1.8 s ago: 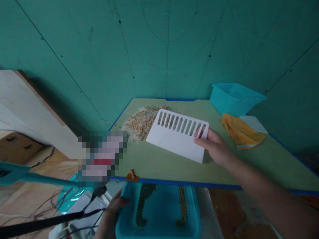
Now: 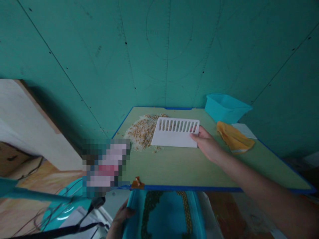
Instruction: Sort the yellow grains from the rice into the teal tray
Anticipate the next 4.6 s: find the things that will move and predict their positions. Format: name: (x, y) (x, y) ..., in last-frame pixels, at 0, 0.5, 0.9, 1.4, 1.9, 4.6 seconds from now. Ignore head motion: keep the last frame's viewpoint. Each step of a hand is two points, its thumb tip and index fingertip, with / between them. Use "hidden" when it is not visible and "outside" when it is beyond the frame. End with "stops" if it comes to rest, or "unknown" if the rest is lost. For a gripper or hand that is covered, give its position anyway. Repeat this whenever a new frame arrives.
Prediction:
white slotted plastic scraper: (176, 133) (160, 128) (156, 130) (156, 132) (154, 134) (169, 133)
left hand: (134, 212)/(132, 203) (132, 213)/(129, 206) (134, 213)/(133, 202) (134, 211)/(134, 203) (139, 209)/(139, 194) unknown
right hand: (190, 134)/(189, 128) (173, 129)/(173, 124) (170, 131)/(169, 127) (170, 131)/(170, 128) (169, 132)/(169, 129) (182, 133)/(180, 130)

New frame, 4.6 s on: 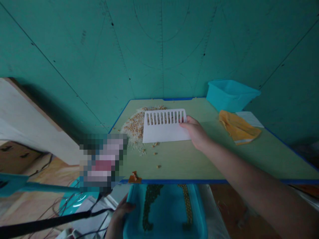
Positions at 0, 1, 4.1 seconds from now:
white slotted plastic scraper: (166, 126) (162, 133) (166, 145)
right hand: (180, 125)/(178, 122) (177, 128)/(175, 125) (181, 143)/(175, 137)

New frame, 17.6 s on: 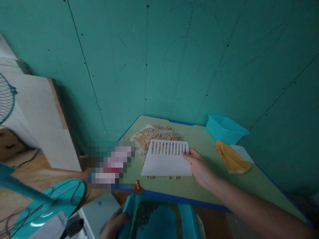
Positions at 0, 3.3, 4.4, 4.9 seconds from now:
white slotted plastic scraper: (168, 159) (177, 164) (161, 154) (161, 160)
teal tray with sorted grains: (159, 220) (167, 227) (149, 225) (149, 225)
small bunch of yellow grains: hidden hidden (148, 170) (149, 179)
left hand: (129, 216)/(128, 209) (141, 213)/(143, 194) (121, 219)/(121, 209) (122, 220)/(125, 199)
right hand: (182, 154)/(182, 152) (194, 162)/(193, 157) (173, 151)/(174, 147) (175, 156)/(174, 152)

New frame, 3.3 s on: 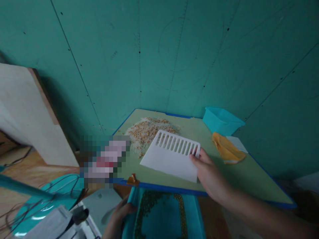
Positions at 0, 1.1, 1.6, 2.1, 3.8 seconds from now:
white slotted plastic scraper: (173, 156) (157, 148) (156, 153) (161, 156) (178, 173)
teal tray with sorted grains: (163, 216) (146, 214) (146, 215) (151, 215) (165, 218)
small bunch of yellow grains: hidden (144, 163) (145, 172) stops
left hand: (137, 205)/(139, 187) (118, 211)/(117, 201) (118, 212)/(121, 192) (124, 210)/(128, 194) (137, 207)/(135, 199)
right hand: (189, 154)/(189, 149) (169, 144)/(169, 139) (170, 148)/(170, 145) (175, 151)/(174, 145) (195, 166)/(191, 159)

